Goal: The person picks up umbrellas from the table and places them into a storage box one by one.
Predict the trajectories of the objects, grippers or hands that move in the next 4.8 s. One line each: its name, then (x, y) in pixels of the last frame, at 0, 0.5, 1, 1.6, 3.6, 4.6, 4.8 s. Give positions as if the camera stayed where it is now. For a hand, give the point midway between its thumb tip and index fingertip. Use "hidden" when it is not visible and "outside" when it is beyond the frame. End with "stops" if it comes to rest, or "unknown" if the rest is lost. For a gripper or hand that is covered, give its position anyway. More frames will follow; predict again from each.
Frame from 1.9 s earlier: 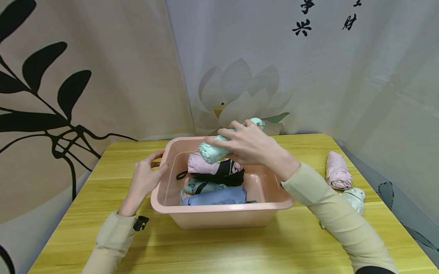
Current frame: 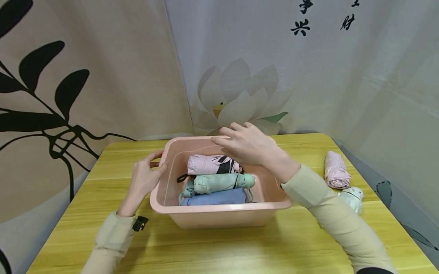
plain pink folded umbrella: (337, 170) (337, 170) (337, 170) (337, 170) (333, 168) (324, 152) (320, 147)
right hand: (213, 145) (245, 137) (286, 134) (312, 139) (325, 160) (312, 147) (309, 145)

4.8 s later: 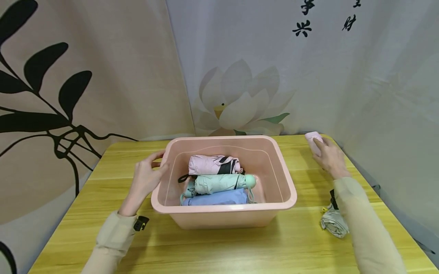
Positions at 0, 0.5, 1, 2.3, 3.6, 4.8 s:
plain pink folded umbrella: (319, 148) (314, 139) (306, 127) (268, 113) (219, 139) (212, 164)
right hand: (311, 146) (306, 141) (299, 130) (264, 121) (211, 147) (202, 175)

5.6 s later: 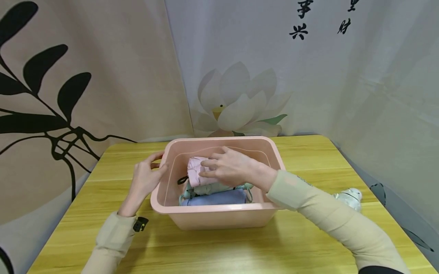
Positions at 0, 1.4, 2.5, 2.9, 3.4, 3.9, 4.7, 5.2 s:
white folded umbrella: (346, 204) (346, 204) (346, 204) (334, 209) (331, 205) (327, 197) (320, 187) (318, 174)
right hand: (204, 176) (287, 158) (333, 208) (327, 218) (325, 212) (318, 202) (313, 191) (309, 179)

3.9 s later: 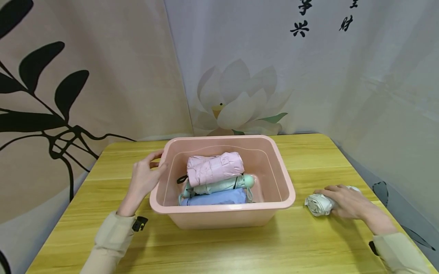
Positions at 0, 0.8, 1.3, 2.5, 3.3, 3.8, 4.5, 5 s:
white folded umbrella: (331, 201) (324, 190) (322, 176) (314, 150) (299, 136) (282, 129) (259, 127) (239, 131)
right hand: (318, 202) (313, 190) (309, 178) (298, 153) (282, 138) (267, 133) (244, 132) (223, 137)

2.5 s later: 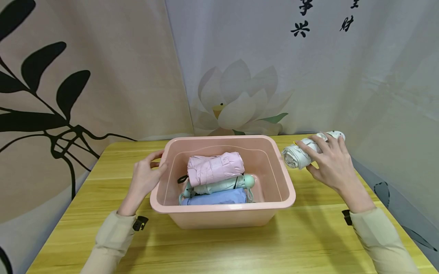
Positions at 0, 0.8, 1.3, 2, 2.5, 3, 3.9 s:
white folded umbrella: (313, 150) (298, 135) (282, 128) (259, 127) (238, 131) (224, 136) hidden
right hand: (298, 153) (282, 138) (267, 133) (244, 132) (224, 137) (209, 143) unknown

